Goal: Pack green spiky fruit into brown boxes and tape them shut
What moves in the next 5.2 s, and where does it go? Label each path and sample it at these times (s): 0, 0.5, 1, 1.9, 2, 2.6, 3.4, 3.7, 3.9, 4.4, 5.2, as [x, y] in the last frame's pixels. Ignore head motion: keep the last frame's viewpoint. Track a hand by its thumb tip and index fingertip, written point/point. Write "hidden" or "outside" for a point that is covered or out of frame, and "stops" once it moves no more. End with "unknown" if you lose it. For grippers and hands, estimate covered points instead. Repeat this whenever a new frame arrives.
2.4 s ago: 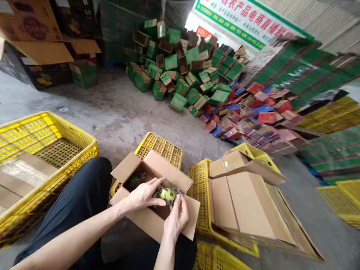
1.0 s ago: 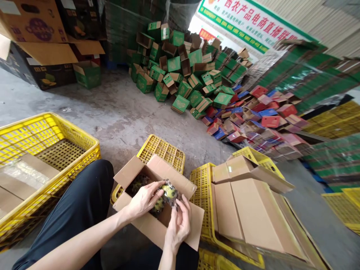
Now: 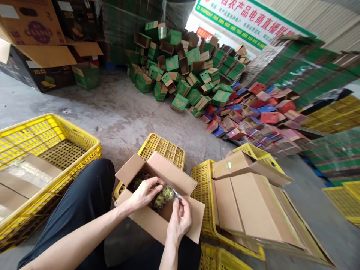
plastic-wrapped green spiky fruit: [168, 194] [177, 198] hidden hidden hidden hidden hidden hidden hidden hidden hidden
plastic-wrapped green spiky fruit: [159, 200] [159, 200] [160, 199] [166, 194] [167, 194] [168, 192] hidden hidden hidden hidden hidden
plastic-wrapped green spiky fruit: hidden hidden hidden hidden hidden hidden hidden [156, 193] [162, 188] [165, 190] [170, 190]
left hand: [164, 185]/[164, 187] [160, 182]/[164, 181] [160, 180]/[164, 178] [170, 203]/[169, 184] [169, 202]/[169, 182] [164, 185]/[161, 189] [155, 176]/[160, 171] [155, 175]/[160, 171] [155, 175]/[160, 170] [168, 201]/[170, 184] [164, 185]/[163, 183]
right hand: [177, 198]/[177, 196] [186, 206]/[184, 207] [168, 193]/[169, 194] [175, 192]/[178, 187] [177, 192]/[178, 189] [178, 191]/[179, 187] [152, 189]/[155, 182] [161, 189]/[157, 189] [166, 188]/[164, 186] [173, 192]/[179, 183] [178, 196]/[180, 195]

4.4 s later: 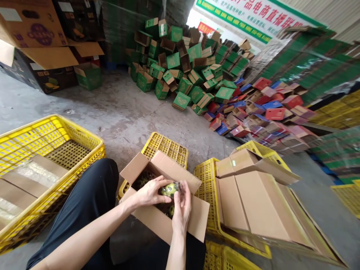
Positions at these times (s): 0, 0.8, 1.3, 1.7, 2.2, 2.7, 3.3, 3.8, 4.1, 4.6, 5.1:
plastic-wrapped green spiky fruit: hidden hidden hidden hidden hidden hidden [169, 189] [167, 188] [168, 189] [161, 194] hidden
left hand: [173, 201]/[174, 183] [168, 184]/[167, 182] [168, 184]/[170, 181] [164, 184]/[170, 171] [154, 176]/[158, 163] [152, 174]/[156, 162] [166, 177]/[168, 174] [163, 177]/[165, 170] [161, 176]/[164, 169] [162, 180]/[166, 173] [165, 185]/[170, 179]
right hand: [177, 191]/[183, 183] [183, 195]/[184, 195] [180, 199]/[181, 193] [174, 194]/[181, 185] [168, 196]/[163, 195] [152, 187]/[152, 176] [175, 192]/[175, 196] [178, 189]/[182, 180] [180, 190]/[179, 186] [166, 187]/[162, 187] unknown

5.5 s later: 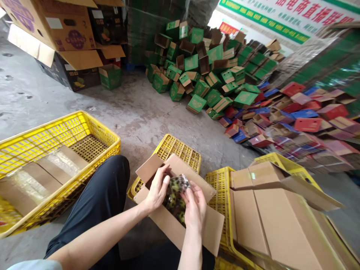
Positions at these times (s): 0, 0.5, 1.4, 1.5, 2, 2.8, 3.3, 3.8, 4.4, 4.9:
plastic-wrapped green spiky fruit: [177, 185] [179, 191] [184, 194] [183, 192] [184, 195] [181, 194] [182, 196] [181, 194] [178, 189] [177, 189]
left hand: [168, 178]/[171, 167] [180, 187]/[179, 174] [182, 190]/[181, 185] [182, 192]/[180, 187] [182, 196]/[178, 193] [179, 186]/[177, 182] [183, 190]/[182, 188] [178, 181]/[173, 187] [179, 182]/[180, 176] [178, 185]/[178, 177]
right hand: [186, 186]/[188, 181] [192, 196]/[189, 189] [196, 198]/[193, 196] [196, 198]/[193, 197] [196, 198]/[194, 197] [195, 198]/[193, 194] [196, 199]/[194, 195] [197, 200]/[194, 200] [184, 200]/[182, 197] [186, 196]/[186, 188]

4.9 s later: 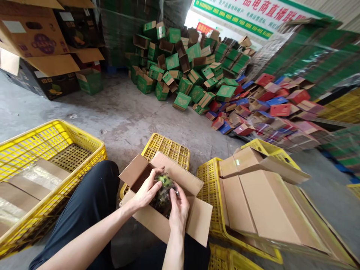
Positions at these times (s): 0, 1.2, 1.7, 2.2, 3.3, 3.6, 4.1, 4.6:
plastic-wrapped green spiky fruit: [165, 184] [172, 188] [163, 198] hidden hidden hidden hidden hidden
left hand: [163, 179]/[164, 172] [166, 181]/[165, 165] [154, 170]/[159, 162] [148, 170]/[154, 164] [146, 174]/[154, 165] stops
right hand: [173, 189]/[174, 181] [183, 189]/[183, 186] [170, 185]/[170, 180] [147, 194]/[152, 175] [164, 200]/[160, 189] [162, 194]/[159, 182] [177, 184]/[173, 175] [176, 201]/[170, 191]

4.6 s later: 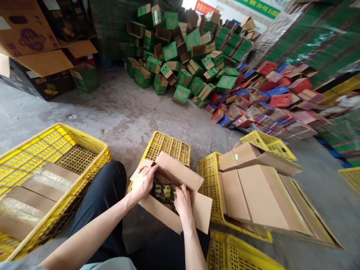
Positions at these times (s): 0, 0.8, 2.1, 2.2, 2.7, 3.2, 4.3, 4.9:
left hand: [151, 174]/[158, 164] [152, 174]/[159, 165] [153, 173]/[159, 165] [153, 174]/[159, 165] [153, 173]/[159, 165] [154, 173]/[160, 165] [162, 188]/[162, 186] [154, 183]/[157, 180]
right hand: [179, 196]/[173, 187] [160, 189]/[162, 184] [177, 208]/[176, 200] [179, 204]/[175, 196] [177, 207]/[176, 189] [176, 200]/[178, 196] [169, 193]/[167, 189] [183, 193]/[178, 186]

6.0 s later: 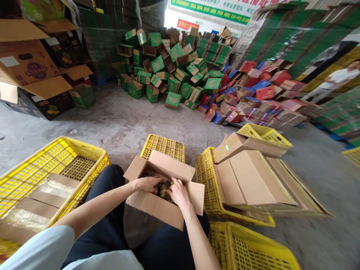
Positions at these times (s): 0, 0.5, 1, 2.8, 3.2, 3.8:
open brown cardboard box: [164, 188] [164, 190] [164, 190] [160, 178] stops
left hand: [155, 190]/[163, 179] [156, 189]/[160, 183] [157, 185]/[161, 184] [135, 171]/[137, 172] [136, 174]/[137, 168] [136, 175]/[138, 170]

